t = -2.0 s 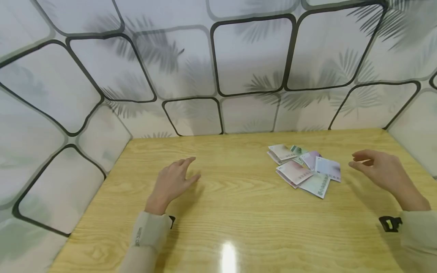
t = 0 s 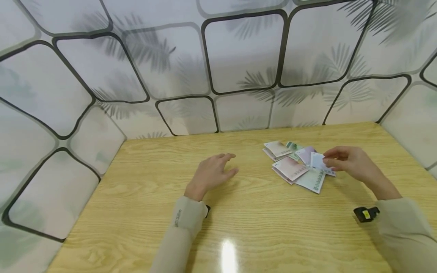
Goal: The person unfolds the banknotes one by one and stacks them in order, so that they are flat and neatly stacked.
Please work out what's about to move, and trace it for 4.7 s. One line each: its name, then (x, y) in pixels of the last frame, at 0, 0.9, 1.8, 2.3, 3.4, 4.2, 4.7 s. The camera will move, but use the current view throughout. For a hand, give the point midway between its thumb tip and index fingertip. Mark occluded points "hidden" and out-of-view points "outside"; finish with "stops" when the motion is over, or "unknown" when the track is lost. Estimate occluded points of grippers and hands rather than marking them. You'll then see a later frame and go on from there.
pink 100 banknote: (290, 170) (290, 170) (290, 170) (290, 170) (297, 167) (295, 158) (298, 157)
left hand: (237, 163) (253, 162) (266, 166) (275, 166) (289, 168) (285, 154) (290, 156)
right hand: (323, 158) (320, 159) (313, 163) (310, 164) (310, 168) (303, 156) (301, 155)

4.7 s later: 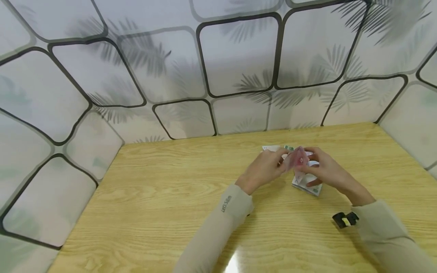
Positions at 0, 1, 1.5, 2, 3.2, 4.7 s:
pink 100 banknote: (296, 159) (286, 160) (277, 162) (269, 164) (255, 167) (241, 177)
left hand: (288, 159) (257, 154) (249, 158) (241, 162) (226, 161) (215, 170)
right hand: (299, 157) (307, 160) (302, 159) (295, 162) (277, 156) (263, 169)

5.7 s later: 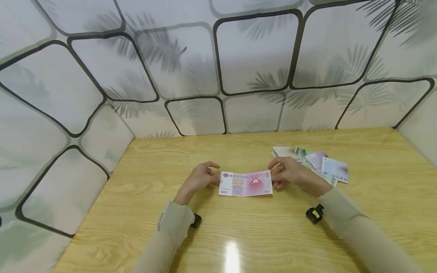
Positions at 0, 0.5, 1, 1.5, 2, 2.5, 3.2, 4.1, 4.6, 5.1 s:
left hand: (219, 172) (225, 166) (237, 161) (248, 162) (258, 162) (268, 163) (278, 163) (291, 165) (287, 161) (286, 160)
right hand: (269, 175) (282, 166) (296, 160) (308, 159) (317, 162) (324, 162) (335, 162) (345, 164) (339, 161) (337, 160)

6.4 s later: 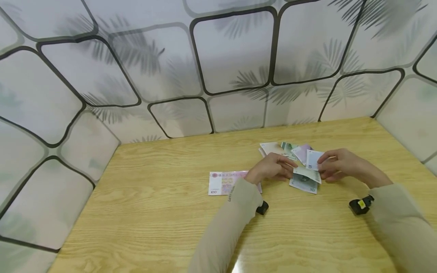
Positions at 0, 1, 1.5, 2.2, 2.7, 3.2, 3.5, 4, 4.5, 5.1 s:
green 50 banknote: (305, 178) (306, 168) (296, 164) (290, 157) (279, 164) (271, 159) (271, 157) (266, 158) (258, 160) (246, 165)
left hand: (293, 170) (286, 155) (277, 153) (266, 150) (254, 150) (247, 150) (245, 150) (239, 153) (229, 155) (219, 159)
right hand: (317, 166) (312, 164) (308, 163) (310, 153) (304, 151) (297, 156) (297, 152) (291, 151) (281, 153) (268, 159)

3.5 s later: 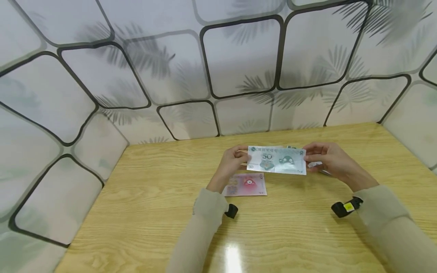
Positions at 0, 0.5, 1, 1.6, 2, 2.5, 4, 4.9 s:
green 50 banknote: (277, 160) (271, 161) (262, 162) (250, 167) (247, 170) (243, 173) (239, 182) (241, 183)
left hand: (250, 153) (244, 155) (235, 157) (225, 161) (221, 164) (219, 167) (217, 175) (229, 164)
right hand: (302, 155) (296, 155) (286, 157) (273, 162) (269, 163) (266, 167) (262, 176) (286, 159)

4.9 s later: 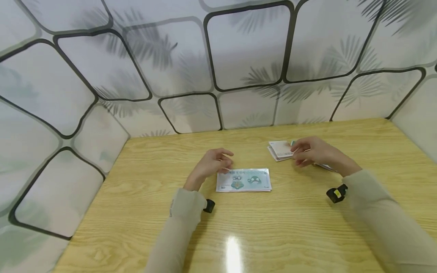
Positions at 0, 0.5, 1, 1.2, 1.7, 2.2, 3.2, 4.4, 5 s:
left hand: (232, 159) (242, 158) (247, 154) (251, 153) (257, 152) (262, 150) (268, 149) (267, 146) (265, 147)
right hand: (291, 154) (298, 151) (296, 148) (295, 147) (295, 145) (293, 145) (287, 146) (283, 144) (282, 136)

